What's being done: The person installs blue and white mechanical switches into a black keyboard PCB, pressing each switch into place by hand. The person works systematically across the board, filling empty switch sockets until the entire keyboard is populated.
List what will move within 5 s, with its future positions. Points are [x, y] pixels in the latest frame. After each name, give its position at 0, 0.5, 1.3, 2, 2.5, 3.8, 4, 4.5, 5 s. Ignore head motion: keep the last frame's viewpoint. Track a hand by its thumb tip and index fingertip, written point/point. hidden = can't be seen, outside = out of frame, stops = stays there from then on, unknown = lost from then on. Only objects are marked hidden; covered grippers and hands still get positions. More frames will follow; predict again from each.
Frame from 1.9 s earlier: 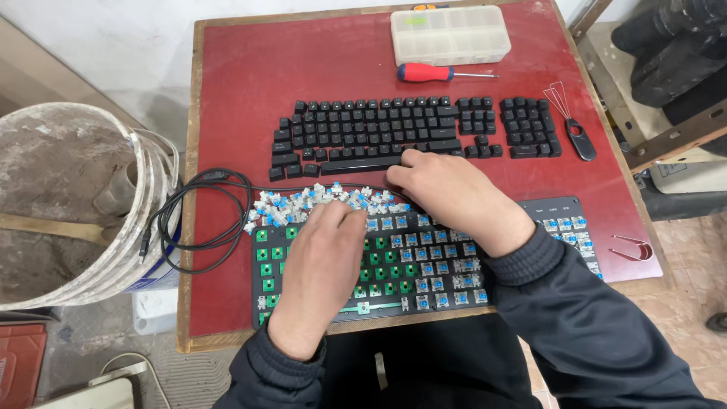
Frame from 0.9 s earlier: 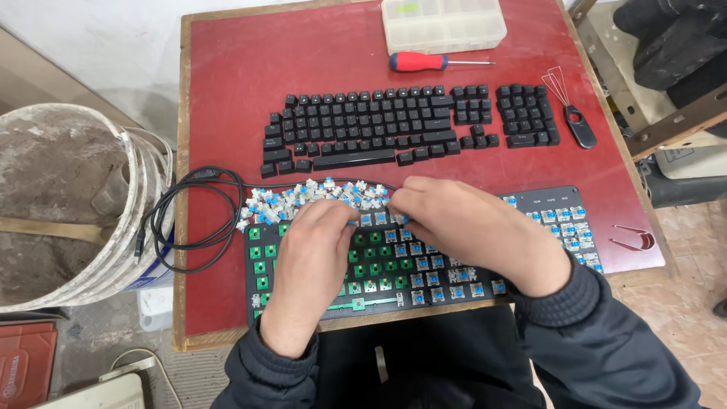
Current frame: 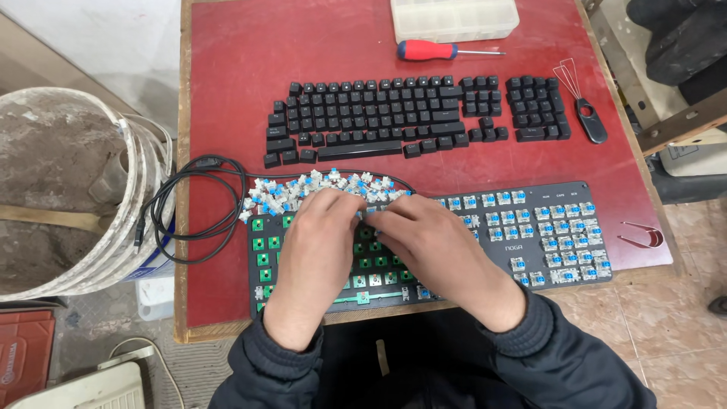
left hand: [349, 217]/[362, 205] [350, 219]/[359, 216] [332, 214]/[351, 210] [356, 189]/[356, 176] [358, 227]/[370, 214] [363, 237]/[370, 228] [363, 238]/[372, 227] [368, 232]/[361, 227] [362, 237]/[367, 227]
right hand: [381, 233]/[370, 224] [380, 231]/[380, 229] [382, 230]/[377, 233] [415, 194]/[398, 182] [391, 181]/[385, 178] [407, 249]/[390, 252] [407, 250]/[390, 250] [404, 252]/[388, 250] [390, 247]/[393, 249]

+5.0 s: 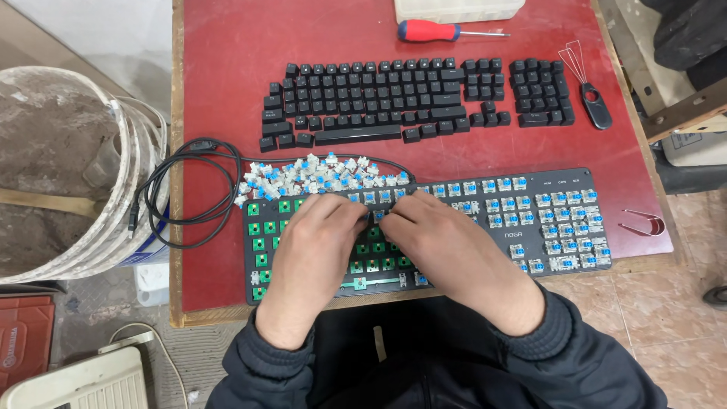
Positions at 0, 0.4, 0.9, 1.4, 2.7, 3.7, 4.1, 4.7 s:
left hand: [360, 222]/[365, 212] [362, 222]/[365, 214] [355, 229]/[357, 223] [340, 186]/[343, 172] [347, 240]/[357, 232] [325, 255]/[336, 249] [305, 226]/[325, 211] [332, 243]/[346, 237]
right hand: [388, 232]/[391, 234] [387, 232]/[391, 232] [409, 257]/[390, 226] [370, 160]/[372, 161] [373, 239]/[370, 240] [377, 227]/[379, 246] [379, 228]/[385, 250] [396, 215]/[396, 213]

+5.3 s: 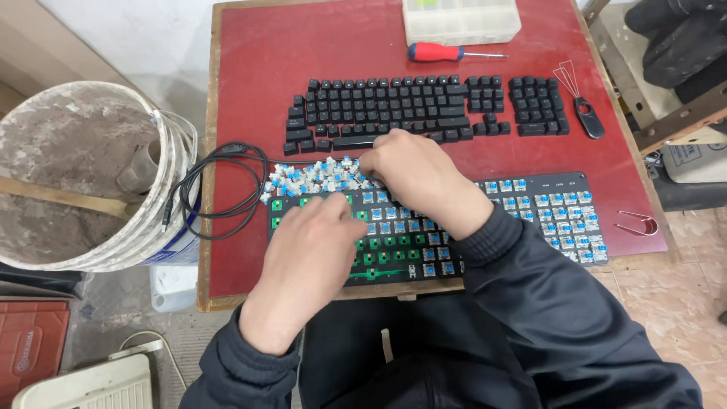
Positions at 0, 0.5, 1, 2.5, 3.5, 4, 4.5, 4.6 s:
blue and white switch: hidden hidden hidden hidden [444, 237] [457, 234] [432, 231] [427, 235]
blue and white switch: hidden [357, 168] [386, 233] [409, 244] [415, 242] hidden hidden hidden
left hand: [343, 238]/[358, 240] [339, 184]/[347, 188] [385, 238]/[390, 225] [409, 248]/[400, 250] [407, 249]/[410, 240] [408, 251]/[410, 242] [395, 248]/[405, 252] [400, 247]/[403, 253]
right hand: [377, 173]/[370, 178] [375, 183]/[367, 178] [386, 180]/[378, 181] [403, 185]/[395, 189] [454, 244]/[445, 225] [452, 243]/[457, 228] [445, 242]/[431, 229] [439, 245]/[429, 229]

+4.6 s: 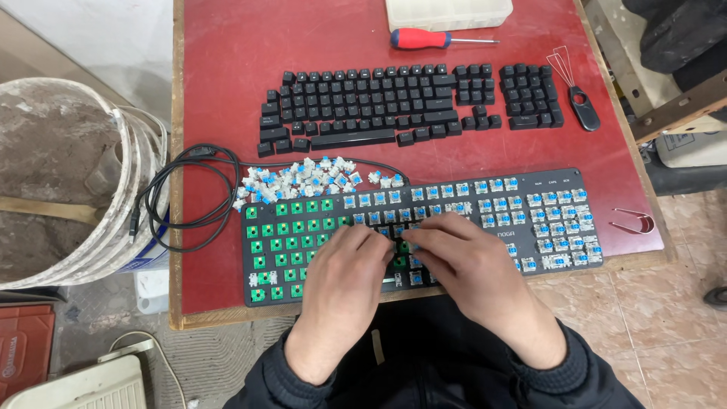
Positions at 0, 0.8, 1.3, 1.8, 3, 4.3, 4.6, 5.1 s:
left hand: [378, 252]/[381, 260] [383, 257]/[389, 245] [381, 254]/[383, 250] [375, 257]/[387, 245] [356, 171]/[362, 177] [371, 178]/[373, 174] [370, 177]/[367, 180] [353, 164]/[370, 159]
right hand: [418, 251]/[407, 234] [410, 248]/[409, 245] [402, 245]/[405, 248] [433, 258]/[398, 248] [392, 177]/[391, 179] [371, 250]/[374, 252] [371, 247]/[374, 252] [378, 251]/[370, 238]

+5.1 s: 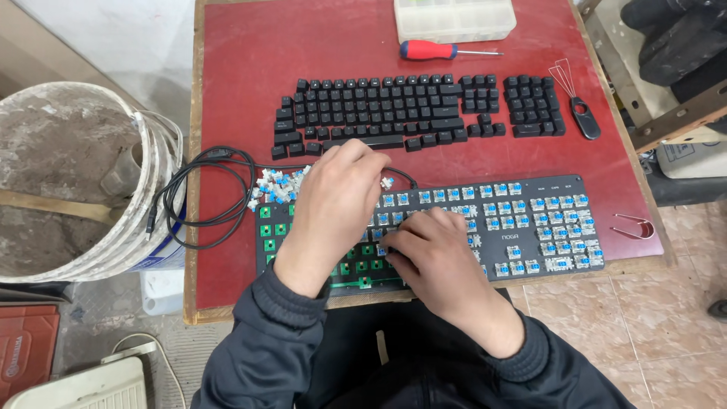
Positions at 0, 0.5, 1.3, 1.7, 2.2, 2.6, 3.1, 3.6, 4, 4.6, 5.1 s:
blue and white switch: [382, 249] hidden hidden [403, 252] stops
blue and white switch: hidden [361, 243] [379, 250] [387, 253] stops
blue and white switch: [386, 182] [386, 182] [386, 182] [386, 182] [385, 189] [416, 230] [423, 259] [420, 262] [417, 264] stops
left hand: [371, 169]/[387, 164] [346, 245]/[365, 233] [370, 262]/[372, 253] [370, 261]/[374, 251] [365, 261]/[366, 259] [366, 265]/[373, 256] [375, 282]/[392, 255] [380, 281]/[395, 250] [363, 214]/[371, 205] [347, 187]/[366, 185] [397, 269]/[401, 265]
right hand: [392, 254]/[385, 241] [388, 245]/[385, 253] [387, 248]/[387, 253] [424, 198]/[412, 191] [386, 186]/[394, 190] [423, 242]/[412, 231] [428, 265]/[416, 253] [426, 267]/[407, 260] [424, 271]/[413, 273] [440, 258]/[430, 247] [450, 257]/[444, 244]

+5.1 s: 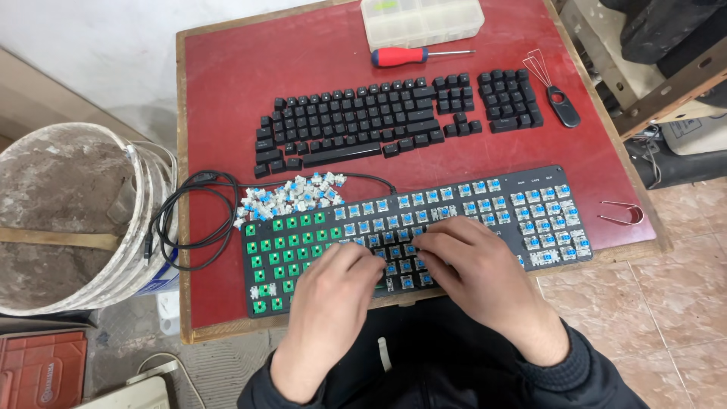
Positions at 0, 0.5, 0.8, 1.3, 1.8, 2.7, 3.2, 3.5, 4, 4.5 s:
left hand: [375, 272]/[378, 267] [371, 284]/[376, 283] [374, 284]/[384, 278] [370, 289]/[382, 282] [384, 286]/[380, 282] [350, 229]/[364, 225] [356, 281]/[360, 264] [361, 283]/[359, 270] [370, 284]/[357, 279] [357, 283]/[356, 281]

